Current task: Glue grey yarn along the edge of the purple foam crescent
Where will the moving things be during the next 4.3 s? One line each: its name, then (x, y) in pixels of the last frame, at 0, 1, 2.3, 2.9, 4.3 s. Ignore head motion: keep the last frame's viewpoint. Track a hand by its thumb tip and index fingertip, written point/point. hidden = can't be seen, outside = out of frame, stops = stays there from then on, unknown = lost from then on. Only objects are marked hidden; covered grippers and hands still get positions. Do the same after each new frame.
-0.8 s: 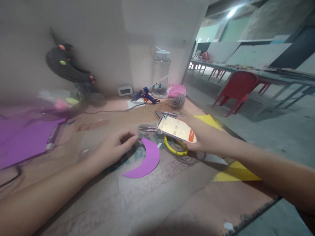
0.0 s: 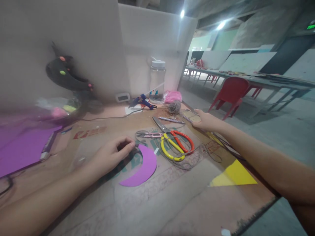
purple foam crescent: (147, 168) (146, 154) (133, 131) (135, 136) (145, 115)
grey yarn strand: (190, 167) (190, 167) (190, 167) (190, 167) (173, 166)
left hand: (136, 144)/(134, 150) (130, 136)/(129, 142) (133, 138)/(137, 132) (131, 135)/(133, 137) (124, 129)/(136, 132)
right hand: (193, 123)/(195, 110) (139, 130)/(135, 136) (134, 148)/(129, 135) (138, 133)/(136, 124) (144, 119)/(147, 124)

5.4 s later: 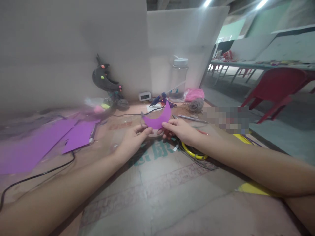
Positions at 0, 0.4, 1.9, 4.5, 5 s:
purple foam crescent: (158, 123) (156, 123) (164, 137) (163, 141) (162, 141)
blue hot glue gun: (161, 100) (161, 100) (182, 92) (181, 130) (181, 130)
left hand: (153, 128)/(153, 132) (151, 125)/(147, 132) (155, 131)/(151, 139) (156, 136)/(152, 142) (156, 136)/(152, 142)
right hand: (160, 123)/(161, 133) (166, 126)/(161, 124) (176, 99)/(177, 101) (173, 135)/(178, 136) (174, 135)/(178, 133)

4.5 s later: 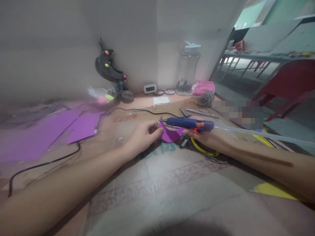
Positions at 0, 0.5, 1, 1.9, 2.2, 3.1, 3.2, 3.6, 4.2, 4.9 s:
purple foam crescent: (171, 136) (170, 136) (170, 135) (173, 135) (173, 135) (165, 117) (164, 115) (164, 113) (164, 113) (167, 127)
blue hot glue gun: (191, 125) (191, 124) (191, 123) (175, 88) (167, 90) (170, 92) stops
grey yarn strand: (209, 158) (209, 158) (209, 158) (209, 158) (209, 158) (178, 152) (175, 152) (164, 150) (221, 119) (178, 142)
left hand: (163, 130)/(159, 136) (164, 130)/(159, 136) (163, 129)/(158, 135) (164, 129)/(159, 136) (164, 129)/(159, 136) (158, 117)/(155, 123) (157, 116)/(154, 122) (157, 116)/(153, 123) (156, 117)/(153, 123) (163, 127)/(160, 132)
right hand: (182, 130)/(187, 131) (183, 129)/(186, 127) (183, 128)/(185, 124) (173, 94)/(175, 94) (167, 95)/(168, 92) (173, 134)/(166, 129) (170, 140)/(162, 128) (182, 159)/(176, 160) (218, 87)/(222, 94) (170, 131)/(169, 128)

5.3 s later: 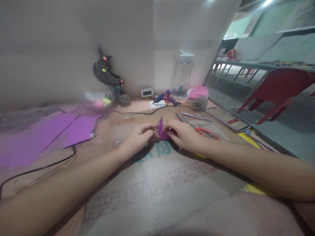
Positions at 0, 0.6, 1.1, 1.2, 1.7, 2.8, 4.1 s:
purple foam crescent: (163, 133) (165, 134) (159, 123) (159, 123) (165, 130) (170, 147) (167, 147)
grey yarn strand: (170, 138) (163, 130) (158, 123) (159, 120) (179, 134) (163, 127) (163, 125)
left hand: (155, 133)/(161, 134) (160, 133)/(158, 138) (153, 121)/(151, 125) (153, 121)/(150, 125) (153, 124)/(150, 127) (163, 133)/(159, 135) (161, 130)/(157, 133)
right hand: (169, 132)/(165, 134) (160, 141)/(163, 134) (169, 121)/(171, 122) (171, 116)/(172, 119) (174, 113)/(174, 116) (161, 138)/(166, 138) (165, 124)/(164, 127)

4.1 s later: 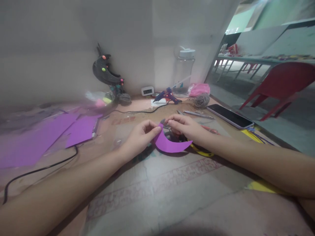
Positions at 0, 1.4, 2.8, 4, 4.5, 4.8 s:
purple foam crescent: (169, 146) (169, 151) (167, 146) (167, 150) (169, 151) (169, 152)
left hand: (163, 128)/(158, 132) (164, 129)/(160, 136) (164, 129)/(160, 132) (164, 130)/(160, 136) (161, 131)/(157, 138) (161, 132)/(157, 138)

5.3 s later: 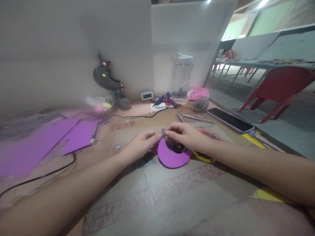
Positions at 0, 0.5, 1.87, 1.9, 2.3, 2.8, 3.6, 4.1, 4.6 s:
purple foam crescent: (170, 160) (169, 157) (169, 159) (169, 158) (168, 157) (169, 159) (167, 154) stops
left hand: (163, 135)/(157, 144) (160, 128)/(161, 139) (163, 134)/(160, 140) (163, 135)/(161, 140) (160, 131)/(160, 139) (164, 134)/(163, 140) (162, 132)/(161, 137) stops

